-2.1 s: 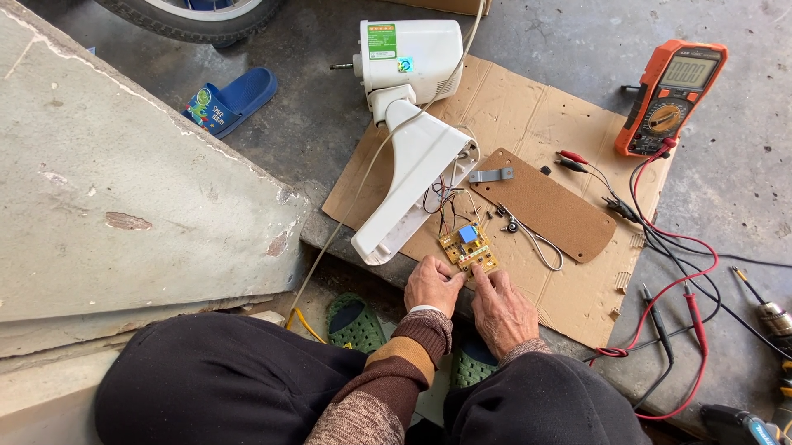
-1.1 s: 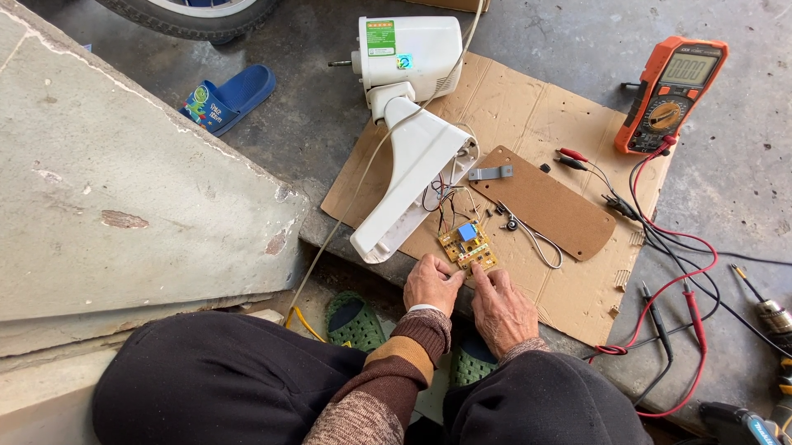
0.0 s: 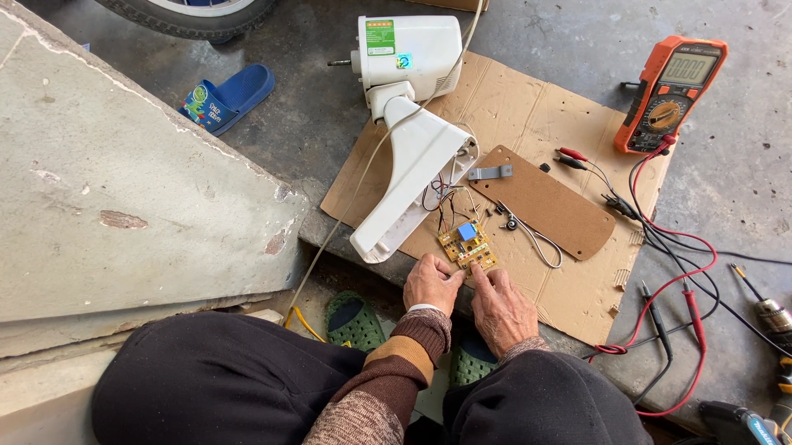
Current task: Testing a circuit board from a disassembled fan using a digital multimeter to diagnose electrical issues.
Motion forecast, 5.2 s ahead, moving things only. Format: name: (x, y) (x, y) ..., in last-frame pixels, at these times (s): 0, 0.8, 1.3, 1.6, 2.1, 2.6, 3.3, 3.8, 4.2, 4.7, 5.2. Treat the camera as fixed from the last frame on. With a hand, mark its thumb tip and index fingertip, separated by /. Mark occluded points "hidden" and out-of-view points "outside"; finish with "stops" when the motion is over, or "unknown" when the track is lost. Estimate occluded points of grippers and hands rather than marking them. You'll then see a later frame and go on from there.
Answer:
right hand: (483, 296)/(473, 267) (484, 293)/(477, 262) (485, 288)/(479, 261) (484, 288)/(477, 261) (489, 288)/(487, 260) (490, 285)/(486, 256) (493, 287)/(487, 256) (491, 291)/(479, 260) (492, 292)/(479, 260) stops

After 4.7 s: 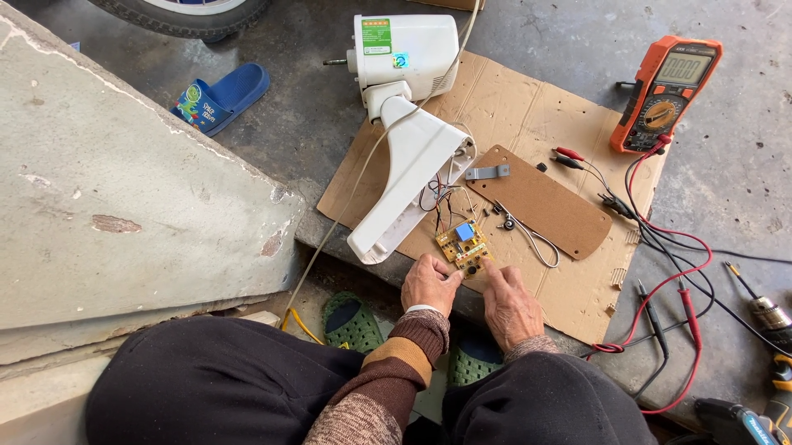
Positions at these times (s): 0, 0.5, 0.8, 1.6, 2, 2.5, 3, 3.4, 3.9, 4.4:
right hand: (490, 288)/(480, 258) (490, 286)/(481, 256) (491, 285)/(481, 254) (489, 290)/(479, 261) (487, 286)/(475, 259) (486, 292)/(470, 263) (485, 293)/(467, 264) (484, 293)/(467, 261) (483, 298)/(479, 267) (525, 430)/(520, 417)

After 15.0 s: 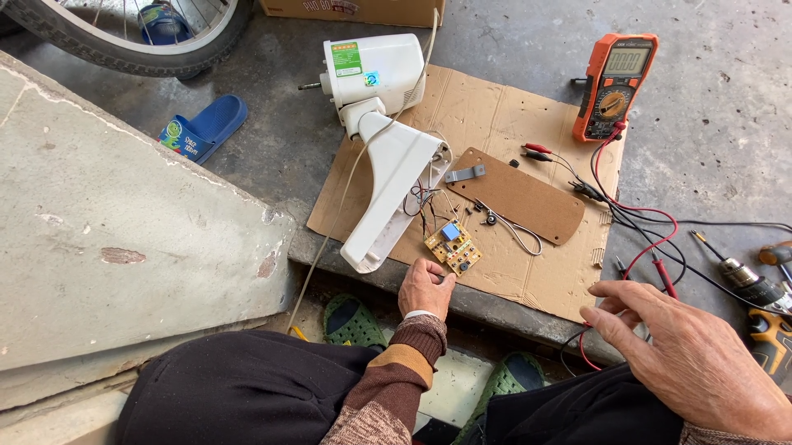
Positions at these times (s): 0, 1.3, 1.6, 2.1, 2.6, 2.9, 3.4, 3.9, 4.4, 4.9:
right hand: (596, 323)/(591, 298) (593, 319)/(591, 296) (593, 319)/(592, 296) (594, 319)/(592, 296) (595, 321)/(591, 297) (595, 322)/(590, 296) (583, 336)/(588, 304) (604, 340)/(615, 301) (613, 360)/(618, 320) (675, 351)/(672, 327)

